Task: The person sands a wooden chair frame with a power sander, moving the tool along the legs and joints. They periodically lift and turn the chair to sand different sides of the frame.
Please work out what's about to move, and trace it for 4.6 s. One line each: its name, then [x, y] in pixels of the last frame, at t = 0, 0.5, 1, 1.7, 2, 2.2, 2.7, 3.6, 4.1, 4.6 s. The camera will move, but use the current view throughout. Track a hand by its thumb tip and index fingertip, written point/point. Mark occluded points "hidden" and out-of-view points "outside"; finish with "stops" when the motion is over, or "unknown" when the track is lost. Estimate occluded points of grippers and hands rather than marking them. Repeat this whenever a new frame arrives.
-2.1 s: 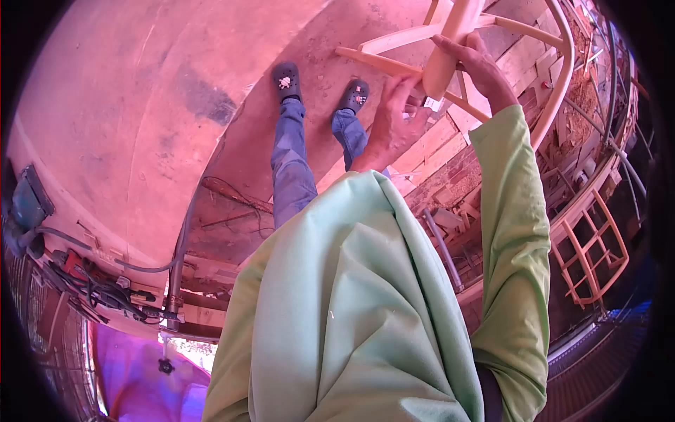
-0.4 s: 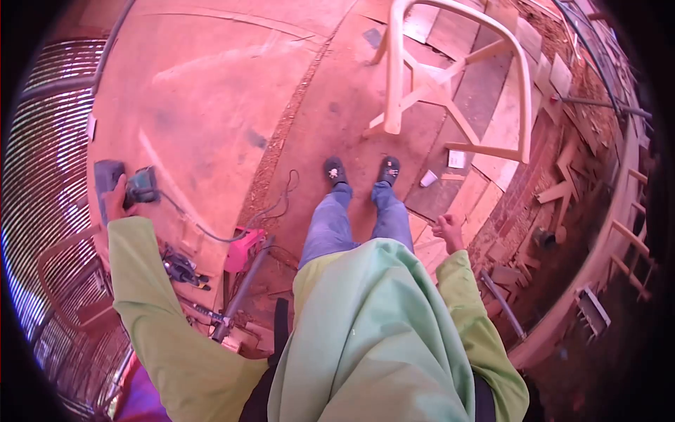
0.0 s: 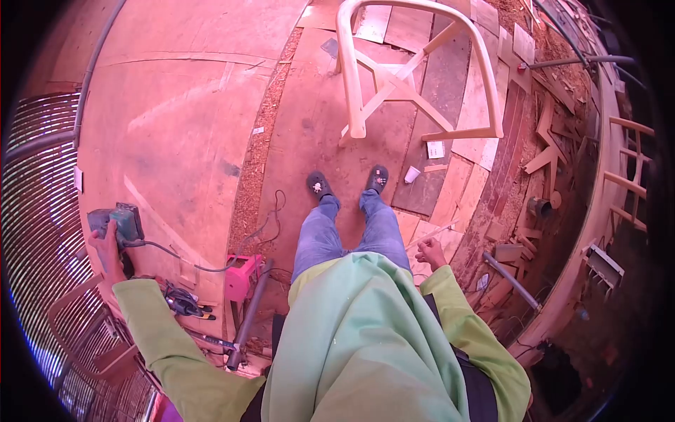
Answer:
teal corded power sander: [120, 225] [283, 177] [364, 125] [362, 115] [357, 128] [341, 143] [294, 212] [270, 264] [298, 211] [315, 205]
light wooden chair frame with cross brace: [400, 78] [400, 78] [400, 78] [400, 78] [400, 78] [400, 78] [400, 78] [400, 78] [368, 113] [381, 129]
left hand: [111, 221]/[97, 230] [287, 198]/[244, 162] [372, 130]/[356, 102] [370, 121]/[359, 91] [365, 147]/[361, 119] [347, 160]/[337, 132] [307, 225]/[278, 213] [273, 277]/[253, 264] [300, 219]/[282, 200] [317, 213]/[299, 195]
right hand: [419, 242]/[420, 243] [438, 208]/[438, 208] [455, 248]/[454, 249] [465, 158]/[466, 156] [439, 167]/[438, 166] [432, 143]/[431, 142] [355, 113]/[351, 108] [383, 196]/[399, 188] [451, 166]/[467, 158] [462, 190]/[474, 188]

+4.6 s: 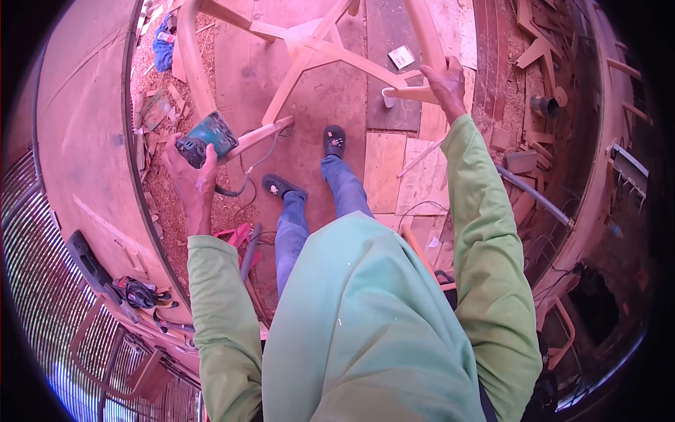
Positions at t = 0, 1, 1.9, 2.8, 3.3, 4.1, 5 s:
teal corded power sander: [208, 140] [237, 169] [252, 133] [244, 113] [239, 168] [219, 160] [224, 159]
light wooden chair frame with cross brace: [314, 42] [346, 55] [345, 60] [348, 62] [350, 58] [352, 71] [344, 60]
left hand: [210, 147]/[179, 134] [241, 176]/[215, 147] [254, 138]/[234, 107] [246, 111]/[227, 83] [244, 173]/[220, 147] [209, 161]/[193, 144] [207, 156]/[209, 148]
right hand: [422, 67]/[440, 63] [446, 130]/[463, 124] [446, 127]/[464, 124] [441, 158]/[464, 138] [439, 161]/[462, 138] [440, 161]/[463, 137] [444, 164]/[457, 142]

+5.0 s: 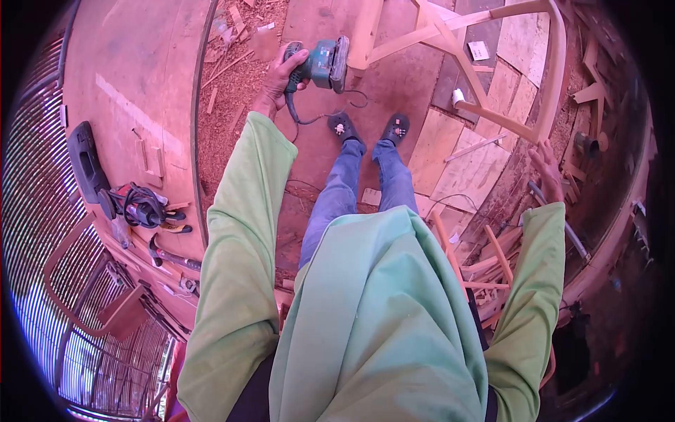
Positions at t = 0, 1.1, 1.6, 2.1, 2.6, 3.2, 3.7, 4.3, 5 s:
teal corded power sander: [320, 63] [321, 55] [331, 50] [357, 54] [367, 56] [335, 54] [325, 51] [324, 62] [326, 56]
light wooden chair frame with cross brace: [445, 28] [449, 30] [457, 36] [455, 34] [460, 36] [452, 37] [448, 38] [445, 40] [448, 44]
left hand: [304, 51]/[302, 48] [308, 42]/[303, 36] [328, 39]/[307, 26] [362, 52]/[325, 21] [378, 55]/[348, 17] [334, 46]/[307, 27] [317, 44]/[302, 31] [311, 52]/[307, 48] [319, 50]/[303, 35]
right hand: [531, 151]/[538, 138] [530, 150]/[539, 140] [524, 149]/[537, 138] [521, 147]/[537, 136] [520, 152]/[537, 138] [523, 146]/[531, 138] [526, 145]/[526, 145] stops

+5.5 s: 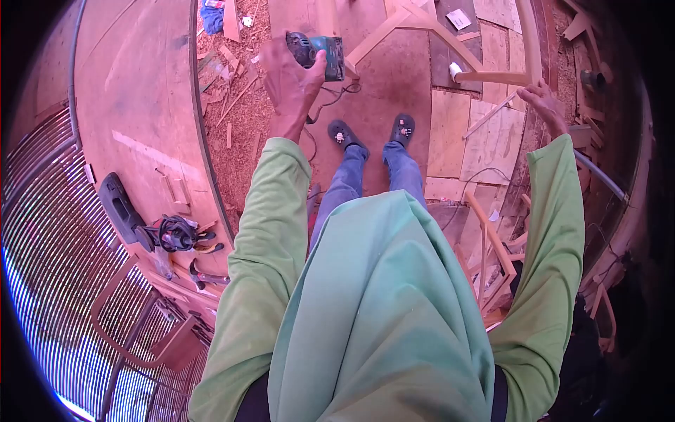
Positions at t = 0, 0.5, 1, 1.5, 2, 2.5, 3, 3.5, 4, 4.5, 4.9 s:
teal corded power sander: [319, 56] [332, 54] [313, 58] [299, 64] [306, 73] [299, 62] [298, 55] [315, 48] [306, 49] [324, 47] [309, 51]
left hand: [325, 53]/[287, 34] [342, 54]/[307, 28] [316, 53]/[275, 40] [288, 58]/[273, 53] [289, 70]/[291, 72] [285, 58]/[281, 55] [286, 49]/[277, 45] [317, 45]/[281, 27] [302, 44]/[272, 33] [329, 47]/[293, 26] [311, 47]/[274, 31]
right hand: [519, 90]/[523, 91] [519, 95]/[525, 96] [528, 91]/[525, 92] [527, 88]/[528, 96] [526, 89]/[527, 97] [526, 91]/[525, 95] [523, 92]/[524, 93] [521, 88]/[525, 96] [522, 86]/[525, 95] [521, 89]/[525, 94] [467, 33]/[471, 17]

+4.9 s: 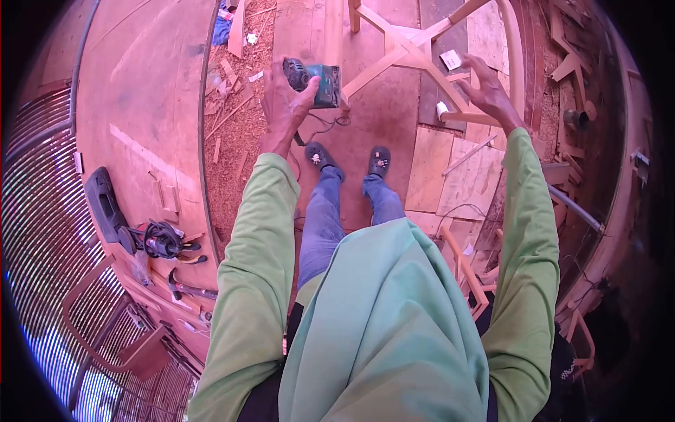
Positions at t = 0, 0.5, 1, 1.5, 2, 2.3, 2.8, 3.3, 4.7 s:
teal corded power sander: [314, 82] [299, 98] [298, 94] [325, 85] [326, 86] [300, 92] [303, 101] stops
left hand: [317, 79]/[286, 58] [288, 91]/[281, 83] [290, 89]/[279, 84] [338, 94]/[315, 63] [337, 90]/[311, 62] [301, 88]/[273, 73] [294, 94]/[284, 88] [286, 98]/[284, 92] [293, 96]/[280, 89]
right hand: [459, 80]/[464, 64] [412, 206]/[417, 200] [407, 253]/[410, 252] [423, 223]/[424, 223] [436, 225]/[436, 227] [429, 222]/[432, 218] [345, 32]/[339, 9] [414, 106]/[415, 97] [428, 241]/[430, 238]

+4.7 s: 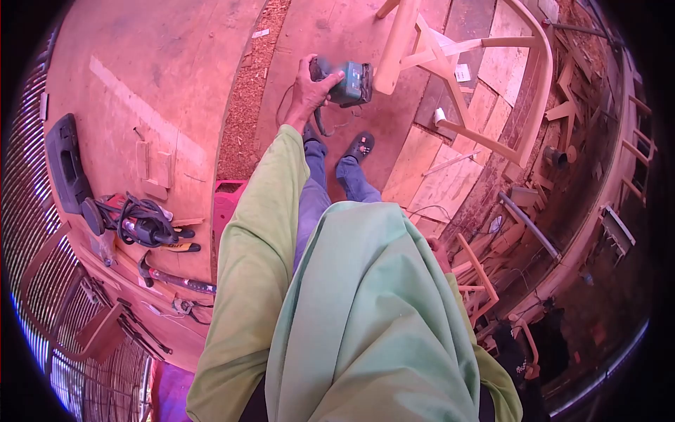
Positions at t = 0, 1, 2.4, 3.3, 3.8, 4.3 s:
teal corded power sander: [344, 82] [338, 82] [324, 89] [313, 179] [342, 145] [332, 139]
light wooden chair frame with cross brace: [443, 53] [443, 53] [443, 53] [470, 55] [475, 5] [434, 22]
left hand: [341, 74]/[321, 60] [334, 76]/[320, 61] [319, 82]/[301, 70] [304, 185]/[271, 172] [337, 151]/[298, 127] [328, 145]/[292, 124]
right hand: [421, 244]/[422, 241] [435, 194]/[434, 185] [486, 155]/[488, 147] [495, 5]/[495, 9] [562, 46]/[559, 47] [456, 73]/[450, 71]

